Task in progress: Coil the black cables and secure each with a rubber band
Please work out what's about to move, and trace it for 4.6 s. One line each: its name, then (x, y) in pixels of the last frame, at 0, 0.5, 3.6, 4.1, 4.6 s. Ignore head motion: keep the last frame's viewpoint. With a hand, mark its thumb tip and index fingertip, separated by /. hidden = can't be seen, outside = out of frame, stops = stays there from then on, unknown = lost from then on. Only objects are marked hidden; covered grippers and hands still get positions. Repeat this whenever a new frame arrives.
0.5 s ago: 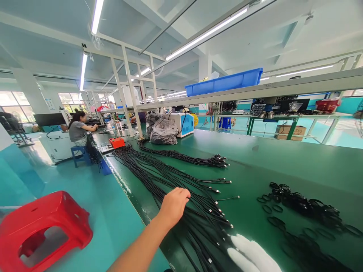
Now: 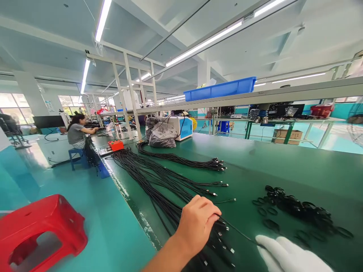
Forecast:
black cable: (230, 225) outside outside (333, 269) outside
left hand: (214, 210)/(221, 212) (274, 268)/outside (286, 239)/(286, 257) unknown

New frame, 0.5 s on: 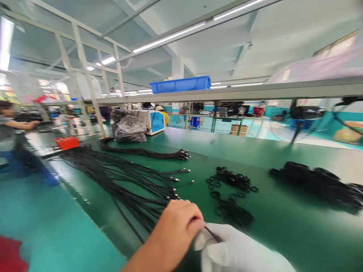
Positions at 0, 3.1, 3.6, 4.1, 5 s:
black cable: (211, 233) (234, 225) (233, 214) (240, 221) (228, 217)
left hand: (203, 226)/(206, 235) (215, 204)/(214, 216) unknown
right hand: (210, 258)/(198, 255) (239, 245)/(209, 225) (232, 208)/(218, 203) (245, 217)/(223, 204) (241, 205)/(223, 196)

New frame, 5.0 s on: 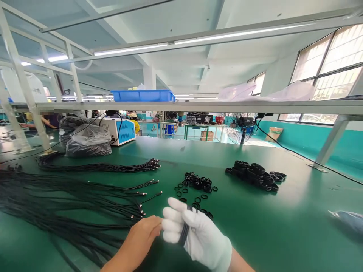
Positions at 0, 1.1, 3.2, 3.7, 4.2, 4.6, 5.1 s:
black cable: (185, 228) (176, 258) (184, 271) outside (171, 246) (173, 248) (173, 255)
left hand: (161, 224)/(164, 237) (157, 214)/(170, 214) outside/(187, 250) (156, 253)/(174, 251) (162, 240)/(176, 238) (170, 239)/(170, 233) (169, 247)/(169, 242)
right hand: (190, 215)/(178, 208) (166, 247)/(156, 259) unknown

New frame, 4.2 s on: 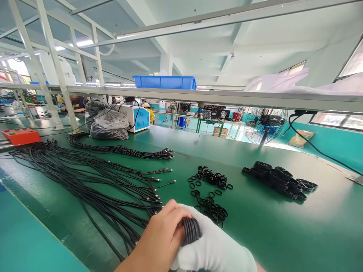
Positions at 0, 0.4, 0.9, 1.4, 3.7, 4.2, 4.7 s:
black cable: (191, 231) (193, 233) (191, 239) (193, 247) (203, 239) (203, 222) (216, 237)
left hand: (181, 224)/(195, 224) (188, 224)/(188, 219) (186, 231)/(186, 226) (185, 237)/(195, 238) (199, 258)/(210, 230) unknown
right hand: (178, 263)/(170, 230) (182, 251)/(174, 243) (179, 262)/(173, 254) outside/(185, 267) unknown

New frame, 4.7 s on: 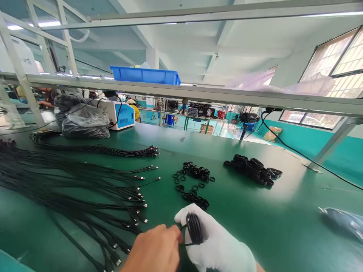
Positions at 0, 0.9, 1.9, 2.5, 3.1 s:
black cable: (194, 229) (192, 234) (181, 223) (178, 230) (181, 224)
left hand: (177, 253)/(182, 269) (182, 218)/(194, 207) (181, 225)/(175, 231) (167, 223)/(179, 219) (170, 214)/(182, 213)
right hand: (192, 262)/(181, 226) (199, 241)/(169, 227) (169, 244)/(172, 226) (172, 265)/(168, 229) (172, 252)/(171, 229)

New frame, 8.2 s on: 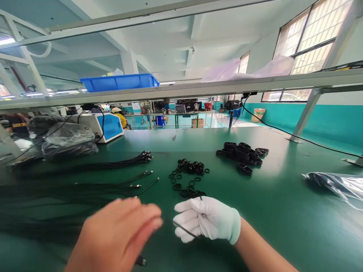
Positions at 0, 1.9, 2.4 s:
black cable: (190, 229) (208, 206) (207, 206)
right hand: (193, 199)/(178, 207) (202, 186)/(195, 181) (201, 188)/(194, 185)

